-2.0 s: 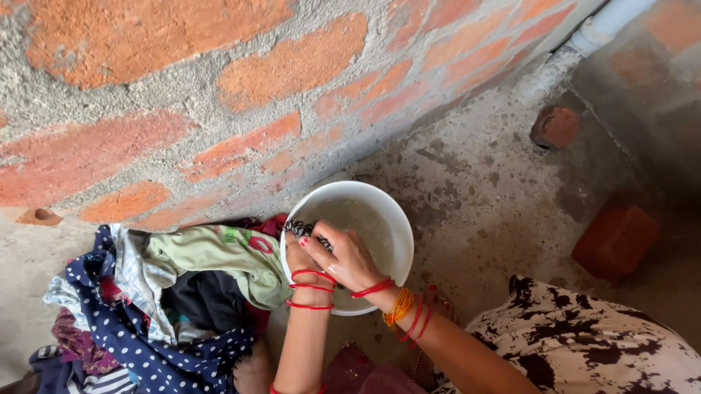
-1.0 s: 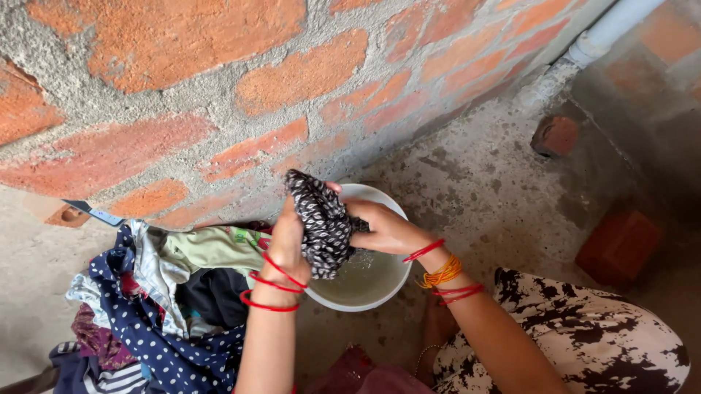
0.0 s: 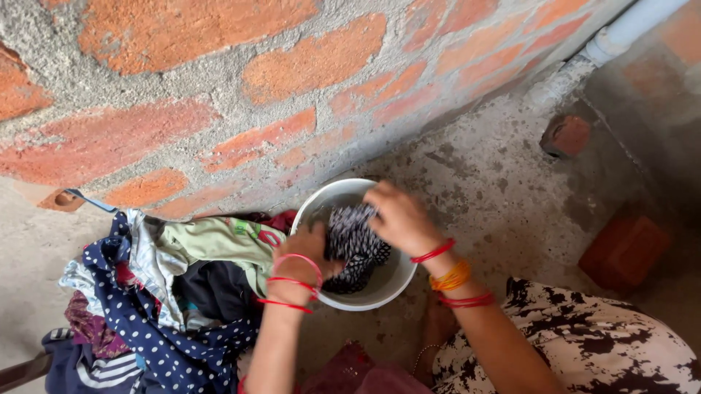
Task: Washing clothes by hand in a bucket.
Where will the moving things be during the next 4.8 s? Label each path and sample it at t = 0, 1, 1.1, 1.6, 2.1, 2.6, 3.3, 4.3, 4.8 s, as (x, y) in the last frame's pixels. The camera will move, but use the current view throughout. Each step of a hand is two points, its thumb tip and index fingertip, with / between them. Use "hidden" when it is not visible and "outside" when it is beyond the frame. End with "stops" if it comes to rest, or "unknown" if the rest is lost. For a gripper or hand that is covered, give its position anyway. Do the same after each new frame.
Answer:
black and white patterned cloth: (353, 245) (366, 247) (369, 247) (348, 212) (347, 226) (345, 238) (360, 244) (348, 249) (348, 246)
left hand: (341, 266)/(317, 236) (358, 243)/(342, 202) (372, 241)/(348, 234) (333, 213)/(340, 190) (343, 239)/(325, 220) (332, 239)/(324, 224) (361, 229)/(357, 208) (342, 213)/(343, 208) (334, 222)/(329, 214)
right hand: (372, 215)/(371, 196) (373, 217)/(362, 203) (375, 216)/(365, 198) (380, 226)/(379, 209) (363, 239)/(362, 228) (365, 248)/(364, 242) (370, 220)/(367, 206) (367, 221)/(360, 194) (393, 209)/(399, 180)

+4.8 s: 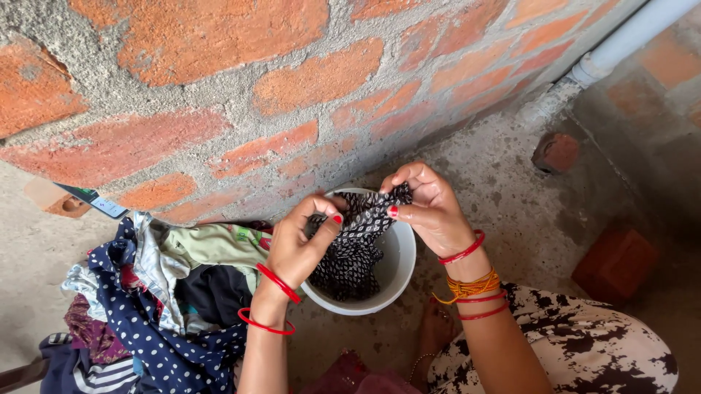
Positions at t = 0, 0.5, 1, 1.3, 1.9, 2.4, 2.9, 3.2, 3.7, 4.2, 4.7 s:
black and white patterned cloth: (353, 243) (359, 244) (353, 243) (353, 243) (332, 243) (351, 242) (334, 239) (350, 220) (350, 217) (349, 225) (338, 221)
left hand: (339, 220)/(335, 214) (354, 250)/(342, 254) (325, 233)/(310, 217) (316, 232)/(295, 232) (336, 242)/(329, 231) (344, 235)/(338, 227) (348, 214)/(371, 212) (315, 215)/(329, 215) (318, 214)/(328, 220) (317, 222)/(322, 238) (320, 225)/(347, 220)
right hand: (394, 209)/(400, 182) (400, 217)/(401, 205) (408, 226)/(406, 211) (399, 222)/(393, 207) (350, 231)/(353, 224) (357, 207)/(352, 204) (327, 201)/(346, 206) (315, 241)/(332, 251) (322, 233)/(337, 244) (317, 253)/(337, 266) (323, 223)/(341, 235)

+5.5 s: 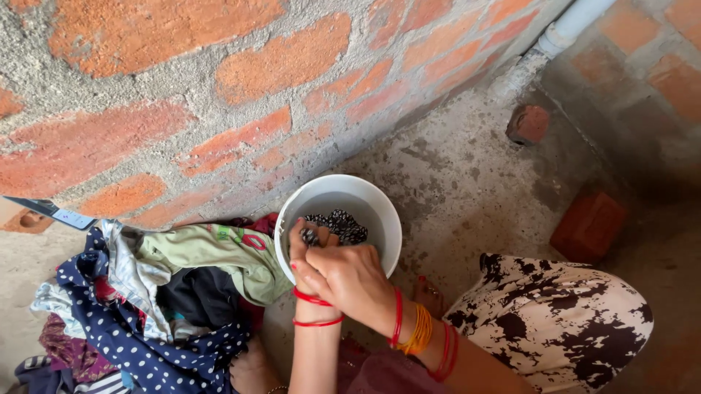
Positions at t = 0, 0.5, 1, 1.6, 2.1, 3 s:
black and white patterned cloth: (334, 230) (334, 230) (316, 252) (322, 254) (326, 251) (323, 235)
left hand: (300, 233)/(308, 241) (302, 225)/(313, 230) (309, 230)/(330, 217) (313, 229)/(335, 214) (325, 231)/(344, 215) (298, 236)/(306, 249)
right hand: (296, 268)/(324, 273) (301, 259)/(321, 263) (299, 213)/(320, 228) (302, 207)/(323, 219) (307, 199)/(325, 209) (285, 272)/(304, 274)

